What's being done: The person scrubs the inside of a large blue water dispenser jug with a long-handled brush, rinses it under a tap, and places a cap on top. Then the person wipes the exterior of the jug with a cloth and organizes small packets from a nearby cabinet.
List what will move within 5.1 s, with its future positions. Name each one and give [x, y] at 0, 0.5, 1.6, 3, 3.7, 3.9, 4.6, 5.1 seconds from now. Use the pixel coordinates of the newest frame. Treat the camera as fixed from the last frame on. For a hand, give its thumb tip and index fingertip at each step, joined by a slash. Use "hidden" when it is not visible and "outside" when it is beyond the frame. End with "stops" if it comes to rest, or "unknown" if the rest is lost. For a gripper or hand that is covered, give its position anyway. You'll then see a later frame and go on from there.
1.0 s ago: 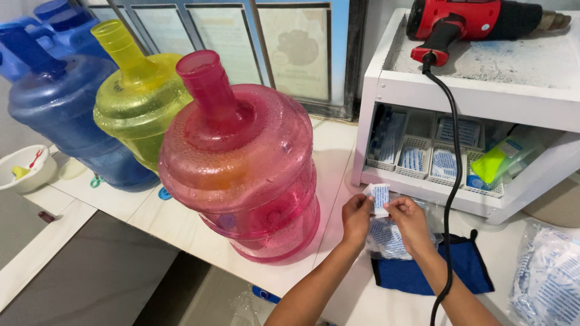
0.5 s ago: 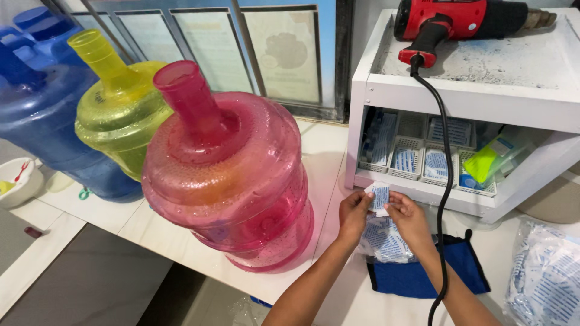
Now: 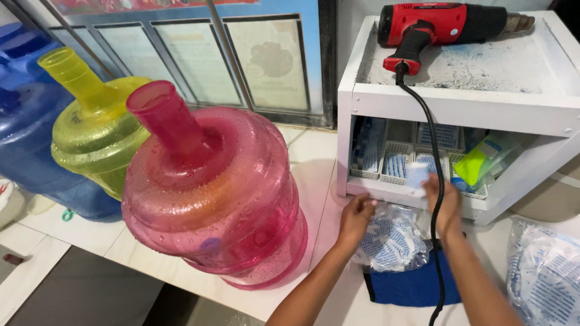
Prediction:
small stack of white and blue packets: [417, 177] [430, 169] hidden hidden hidden hidden hidden hidden
left hand: [376, 204]/[373, 198] [366, 236]/[368, 227] [365, 250]/[366, 233] [367, 230]/[365, 226] [355, 223]/[356, 218] [367, 232]/[371, 222] [388, 231]/[374, 222] [366, 229]/[368, 228]
right hand: [424, 184]/[424, 178] [439, 168]/[443, 170] [381, 247]/[383, 242] [390, 244]/[393, 233] [407, 236]/[412, 230] [410, 229]/[411, 224] [419, 213]/[424, 211] [398, 227]/[400, 223]

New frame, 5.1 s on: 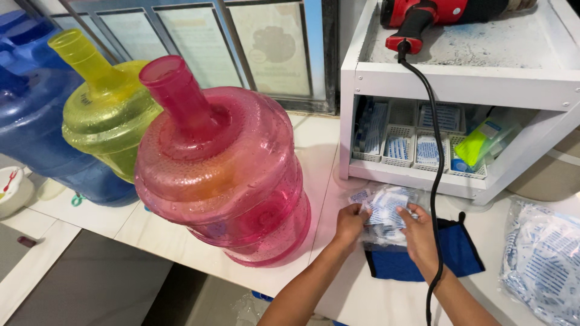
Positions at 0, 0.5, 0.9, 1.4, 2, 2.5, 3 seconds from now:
loose bunch of white and blue packets: [384, 207] [378, 204] [378, 211] [376, 211] [360, 209] [366, 204] [374, 203]
left hand: [369, 210]/[370, 210] [372, 208]/[369, 205] [365, 202]/[371, 201] [358, 203]/[362, 202] [351, 202]/[358, 200] [355, 196]/[360, 196] [365, 200]/[362, 191]
right hand: [400, 208]/[403, 204] [381, 214]/[384, 208] [388, 216]/[386, 210] [394, 217]/[391, 211] [385, 219]/[385, 194] [392, 217]/[397, 203] [387, 212]/[384, 197]

